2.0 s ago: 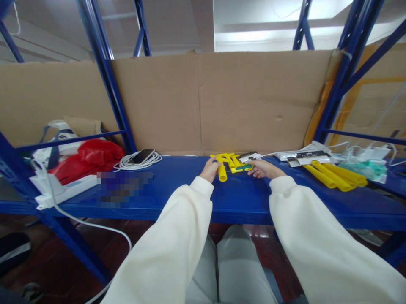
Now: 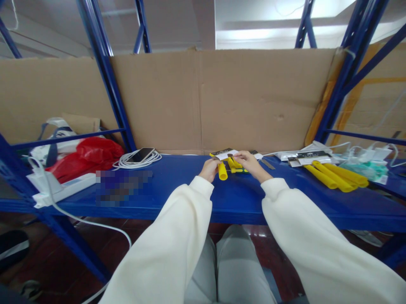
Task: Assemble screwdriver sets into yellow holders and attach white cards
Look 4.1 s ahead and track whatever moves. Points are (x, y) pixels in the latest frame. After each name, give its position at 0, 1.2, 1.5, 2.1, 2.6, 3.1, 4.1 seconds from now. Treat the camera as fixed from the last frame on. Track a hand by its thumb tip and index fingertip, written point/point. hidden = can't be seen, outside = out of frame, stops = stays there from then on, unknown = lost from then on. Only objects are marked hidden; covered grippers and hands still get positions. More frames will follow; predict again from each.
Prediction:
yellow long-handled scraper: (221, 169) (203, 159) (204, 154) (233, 175) (233, 178) (237, 180) (239, 181)
left hand: (222, 163)/(222, 156) (203, 155)/(198, 153) (212, 156)/(207, 151) (211, 148)/(219, 151) (225, 152)/(222, 152) (223, 155)/(219, 155) (222, 155)/(219, 157)
right hand: (232, 157)/(232, 158) (238, 158)/(243, 156) (234, 160)/(238, 159) (234, 159)/(241, 158) (233, 159)/(240, 158) (233, 159)/(239, 157) (228, 166)/(224, 161)

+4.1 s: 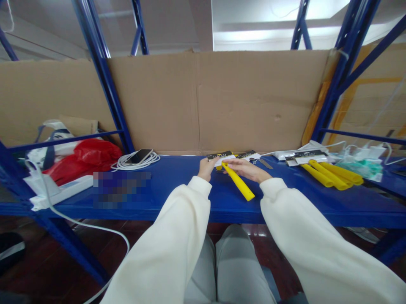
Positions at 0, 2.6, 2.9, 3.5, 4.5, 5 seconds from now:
yellow long-handled scraper: (237, 181) hidden (296, 175) stops
black and white card sleeve: (220, 157) hidden (282, 161) stops
green and yellow screwdriver: (239, 170) (239, 170) (239, 170) (239, 170) (239, 170) (254, 172)
left hand: (221, 156)/(218, 157) (217, 165)/(219, 159) (218, 167)/(218, 164) (214, 168)/(216, 163) (210, 171)/(212, 165) (214, 170)/(218, 163)

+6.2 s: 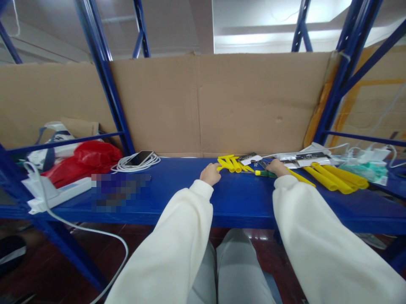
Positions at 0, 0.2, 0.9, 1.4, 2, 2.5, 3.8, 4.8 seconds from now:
yellow scraper handle: (219, 169) (219, 169) (222, 169) (222, 168) (222, 169) (218, 172) (218, 173) (223, 178)
metal scraper blade: hidden (269, 165) (231, 162) (234, 161) (236, 161) (234, 161) (234, 163) (243, 174)
left hand: (217, 172)/(221, 165) (218, 171)/(222, 165) (223, 170)/(226, 165) (224, 169)/(227, 165) (225, 169)/(229, 165) (227, 171)/(234, 166) (228, 172)/(234, 165) (235, 176)/(241, 168)
right hand: (265, 168)/(269, 165) (265, 165)/(270, 163) (236, 164)/(239, 168) (237, 166)/(242, 168) (238, 168)/(241, 168) (236, 169)/(240, 170) (232, 169)/(239, 171) (238, 165)/(241, 168)

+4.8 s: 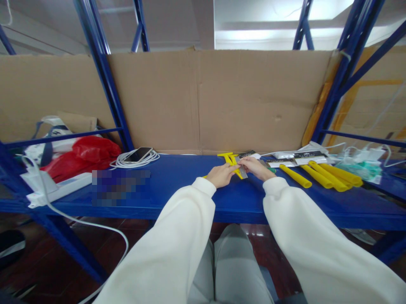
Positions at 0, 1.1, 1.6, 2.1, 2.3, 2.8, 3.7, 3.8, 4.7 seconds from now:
metal scraper blade: (242, 171) (232, 165) (232, 165) (232, 165) (232, 166) (232, 165) (233, 166) (233, 166) hidden
small yellow clamp plate: hidden hidden (249, 159) (245, 162) (242, 160) (247, 152) (243, 153) (241, 153) (233, 168)
left hand: (233, 173)/(240, 166) (226, 169)/(230, 163) (226, 169)/(230, 164) (227, 170)/(230, 164) (226, 170)/(230, 164) (226, 170)/(229, 163) (226, 170)/(229, 159) stops
right hand: (237, 162)/(240, 165) (245, 165)/(244, 163) (251, 149)/(251, 151) (244, 159)/(245, 157) (242, 159)/(245, 156) (247, 153)/(251, 152) (243, 155)/(245, 152) (239, 156)/(241, 154) (230, 163)/(235, 165)

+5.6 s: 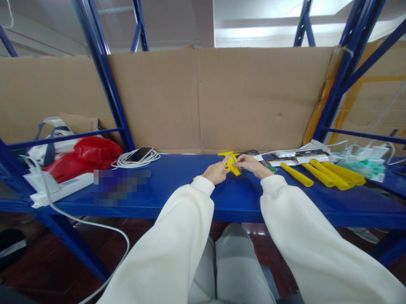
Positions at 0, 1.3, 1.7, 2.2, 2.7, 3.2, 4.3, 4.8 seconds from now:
left hand: (227, 170)/(230, 156) (226, 168)/(231, 161) (228, 170)/(233, 164) stops
right hand: (231, 165)/(238, 162) (227, 166)/(233, 170) (258, 162)/(254, 161) (256, 161)/(250, 160) unknown

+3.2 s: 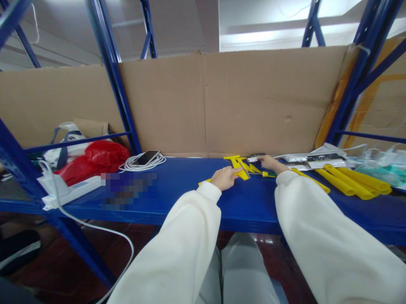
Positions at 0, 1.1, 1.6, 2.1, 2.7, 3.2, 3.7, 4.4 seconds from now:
left hand: (237, 175)/(241, 168) (237, 176)/(242, 169) (237, 176)/(242, 170) (237, 177)/(242, 170) (237, 178)/(242, 173) (237, 179)/(241, 173) (234, 174)/(238, 167) (231, 173)/(233, 163)

